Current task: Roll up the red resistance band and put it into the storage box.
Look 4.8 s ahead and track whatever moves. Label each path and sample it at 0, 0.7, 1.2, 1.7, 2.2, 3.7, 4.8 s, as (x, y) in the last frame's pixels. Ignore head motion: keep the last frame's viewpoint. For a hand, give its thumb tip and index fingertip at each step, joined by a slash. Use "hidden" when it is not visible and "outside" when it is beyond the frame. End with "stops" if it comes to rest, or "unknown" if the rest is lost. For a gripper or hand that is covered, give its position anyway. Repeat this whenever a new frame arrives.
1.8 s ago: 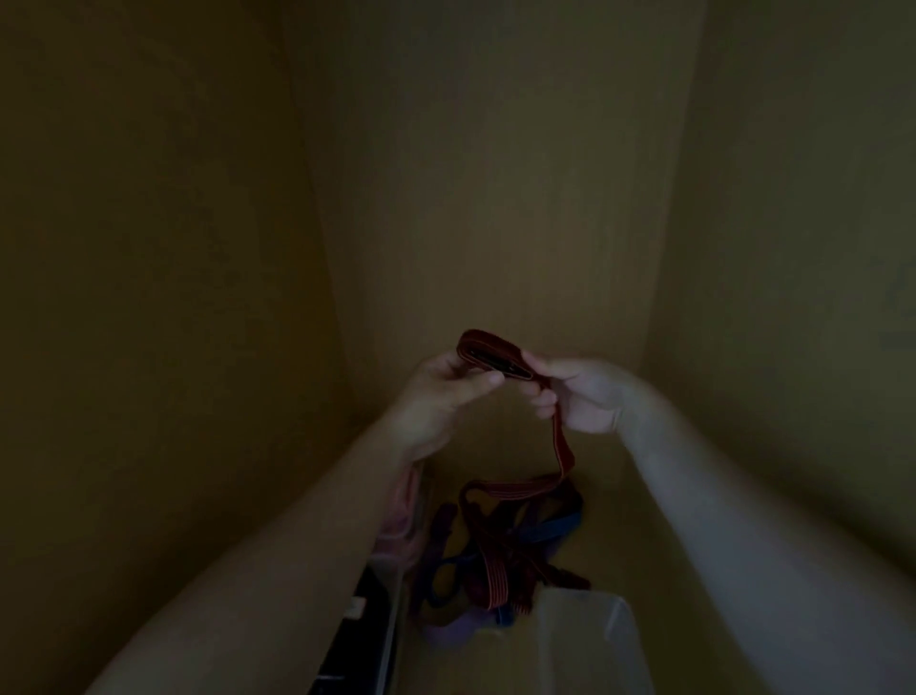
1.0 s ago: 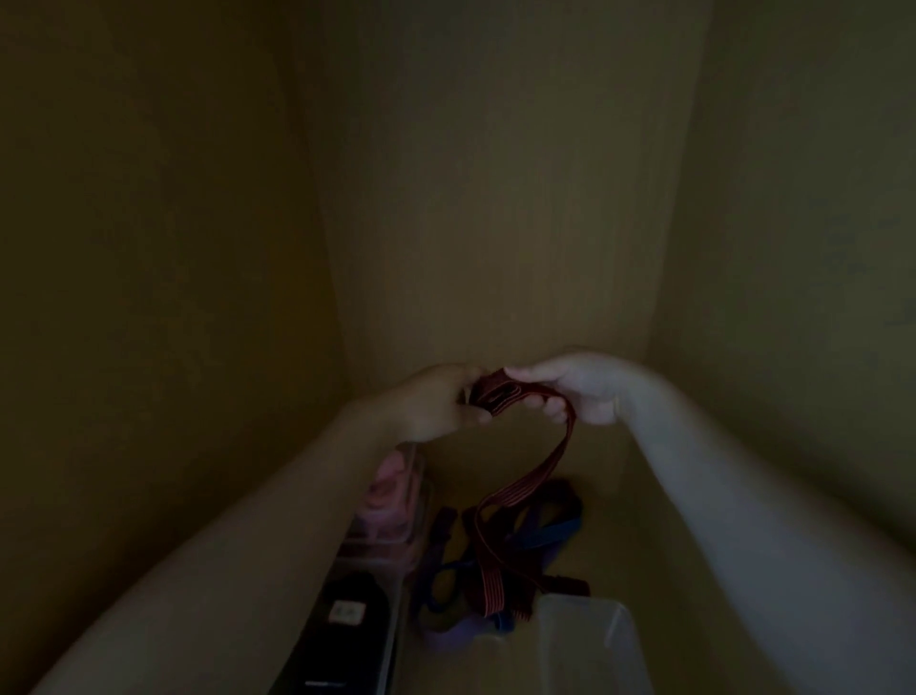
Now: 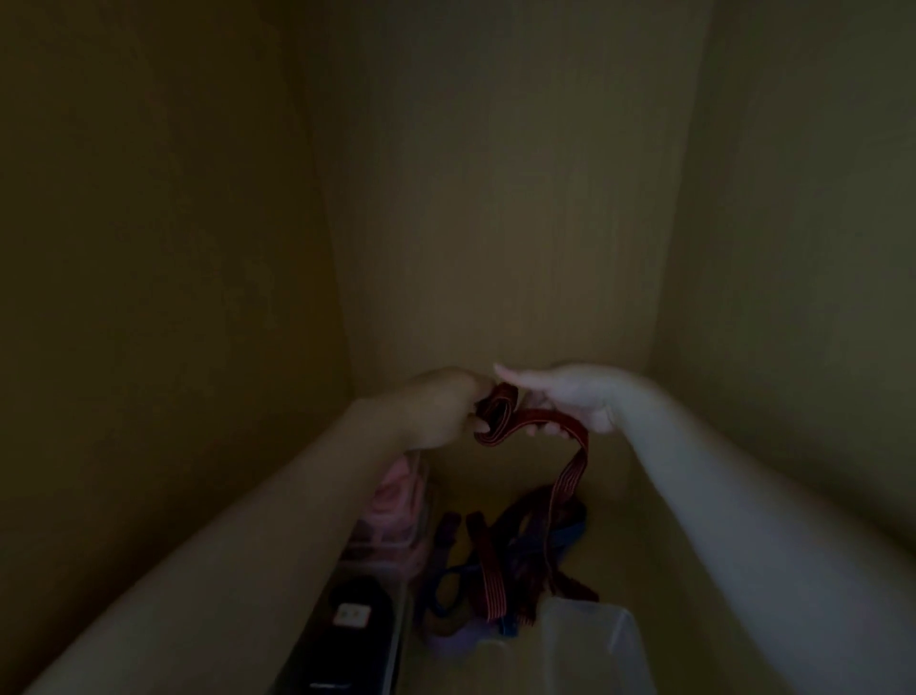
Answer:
red striped band: (501, 414) (491, 372) (504, 408) (520, 362) (509, 343) (500, 354) (504, 378)
left hand: (487, 424)/(495, 406) (502, 392)/(506, 381) (498, 415)/(495, 399) (515, 387)/(509, 368) (521, 353)/(523, 349) (496, 366)/(495, 355) (493, 377)/(500, 328)
right hand: (496, 379)/(505, 409) (514, 372)/(510, 398) (507, 364)/(519, 428) (534, 338)/(520, 363) (540, 336)/(521, 354) (520, 357)/(509, 380) (530, 392)/(515, 405)

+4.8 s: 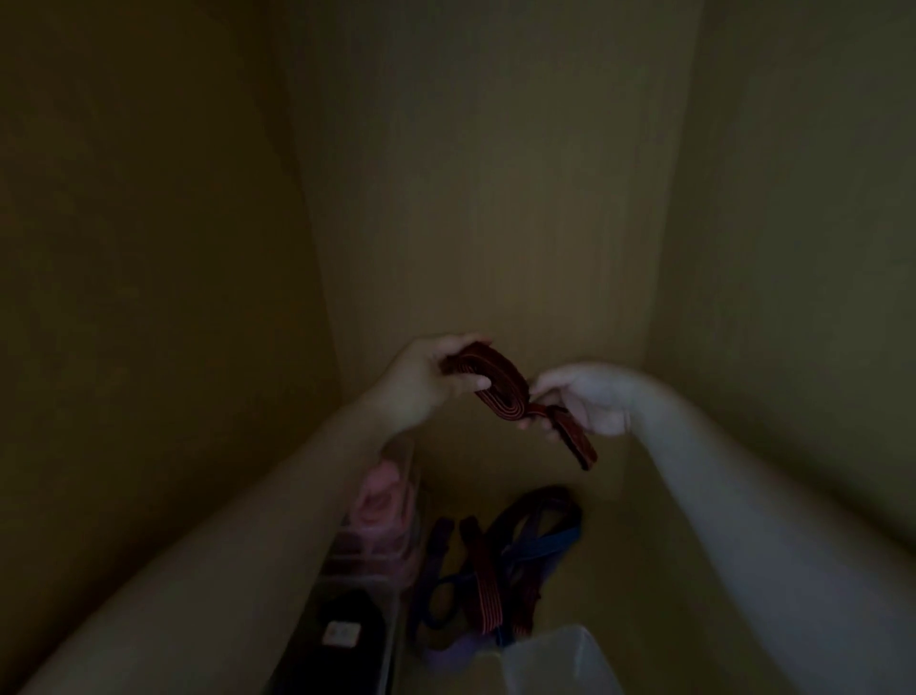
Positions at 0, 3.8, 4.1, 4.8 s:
red striped band: (495, 383) hidden (556, 694) outside
clear plastic storage box: (558, 666) hidden outside outside

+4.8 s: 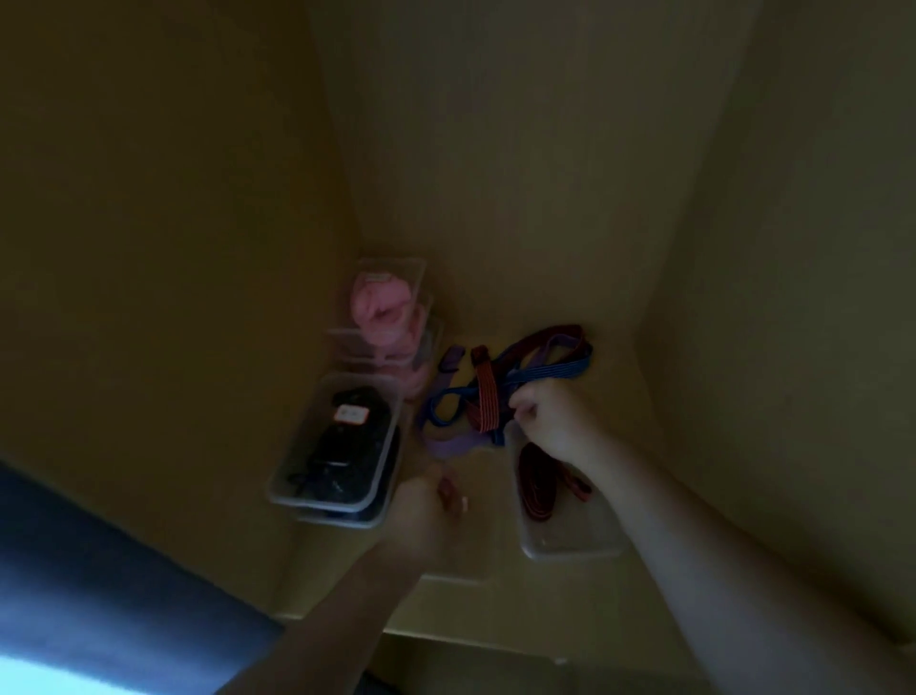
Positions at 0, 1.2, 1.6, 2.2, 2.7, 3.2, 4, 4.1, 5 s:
red striped band: (488, 391) (476, 389) (506, 282) (485, 128) outside (519, 44) (507, 128) (512, 115) (534, 124)
left hand: (453, 490)/(452, 497) (428, 350)/(434, 343) (444, 256)/(464, 280) (408, 11)/outside outside (502, 56)/outside (492, 78)/(508, 73) (488, 73)/(504, 77) (490, 127)/(515, 110)
right hand: (519, 405)/(509, 397) (470, 377)/(466, 362) (503, 291)/(482, 254) (488, 183)/(486, 180) outside (502, 23)/(500, 43) (492, 118)/(517, 91) (486, 119)/(492, 96) (519, 121)/(512, 111)

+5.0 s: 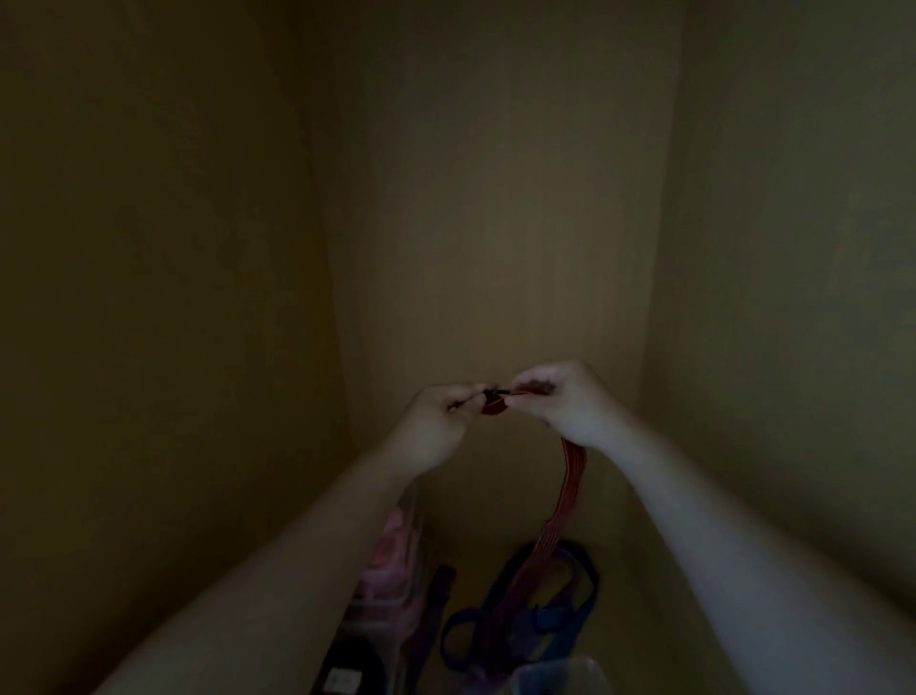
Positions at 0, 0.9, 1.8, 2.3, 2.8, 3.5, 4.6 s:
red striped band: (515, 397) (506, 425) (486, 399) (493, 416) (487, 385) (500, 425) (473, 386)
left hand: (482, 396)/(498, 383) (487, 442)/(506, 423) (506, 407)/(502, 399) (498, 441)/(496, 419) (479, 408)/(479, 397) (490, 445)/(499, 425) (483, 422)/(487, 394)
right hand: (504, 396)/(499, 391) (522, 426)/(518, 436) (501, 397)/(485, 403) (503, 380)/(499, 402) (504, 392)/(503, 388) (493, 386)/(491, 420) (487, 378)/(477, 403)

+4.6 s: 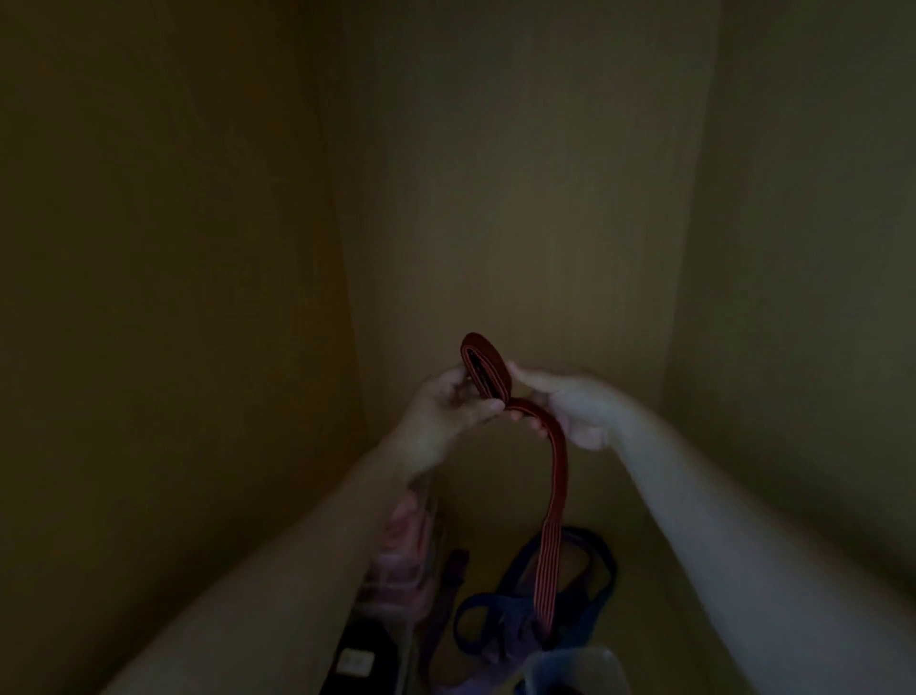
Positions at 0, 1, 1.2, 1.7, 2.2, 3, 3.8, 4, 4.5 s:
red striped band: (488, 371) (474, 361) (481, 368) (502, 396) (472, 363) (506, 396) (490, 385) (500, 398) (519, 428)
left hand: (499, 409)/(503, 379) (492, 384)/(489, 367) (484, 396)/(485, 369) (482, 413)/(497, 379) (490, 374)/(490, 377) (488, 400)/(496, 379) (484, 402)/(489, 387) (494, 407)/(501, 391) (502, 428)/(504, 399)
right hand: (503, 363)/(492, 388) (493, 363)/(483, 374) (500, 358)/(496, 379) (502, 366)/(506, 385) (500, 358)/(485, 374) (513, 363)/(514, 379) (511, 379)/(501, 410) (510, 360)/(501, 398) (519, 417)/(512, 416)

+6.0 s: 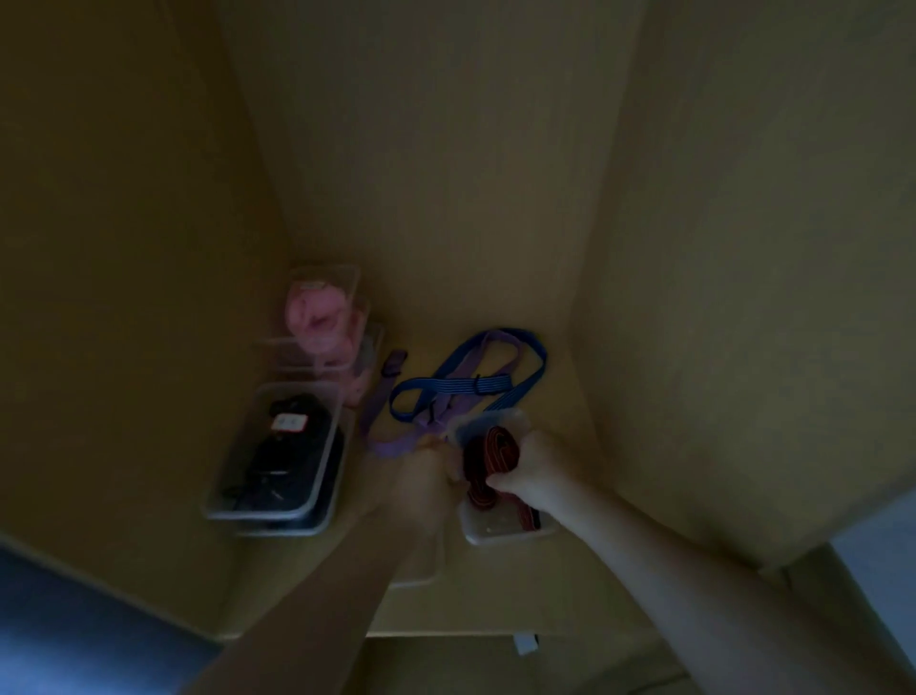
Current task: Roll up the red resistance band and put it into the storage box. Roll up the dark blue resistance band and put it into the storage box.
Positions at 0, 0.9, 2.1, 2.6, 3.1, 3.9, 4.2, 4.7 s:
red striped band: (477, 476) (503, 490) (503, 479) (504, 480) (505, 483) (509, 474) (508, 472) (495, 461)
red striped band: (504, 459) (525, 454) (520, 447) (525, 457) (527, 461) (529, 451) (530, 453) (532, 460)
clear plastic storage box: (502, 483) (523, 474) stops
dark blue striped band: (468, 384) (468, 384) (468, 384) (468, 384) (468, 384) (468, 384) (468, 384) (488, 383)
left hand: (477, 493)/(476, 473) (514, 501)/(510, 453) (504, 474)/(512, 464) (494, 470)/(496, 455) (501, 467)/(514, 441) (501, 460)/(522, 429) (509, 463)/(522, 442) (453, 404)/(458, 408)
right hand: (481, 480)/(505, 460) (521, 471)/(529, 467) (517, 470)/(533, 466) (538, 466)/(538, 477) (542, 477)/(539, 476) (527, 449)/(532, 458) (526, 451)/(537, 468) (514, 383)/(524, 406)

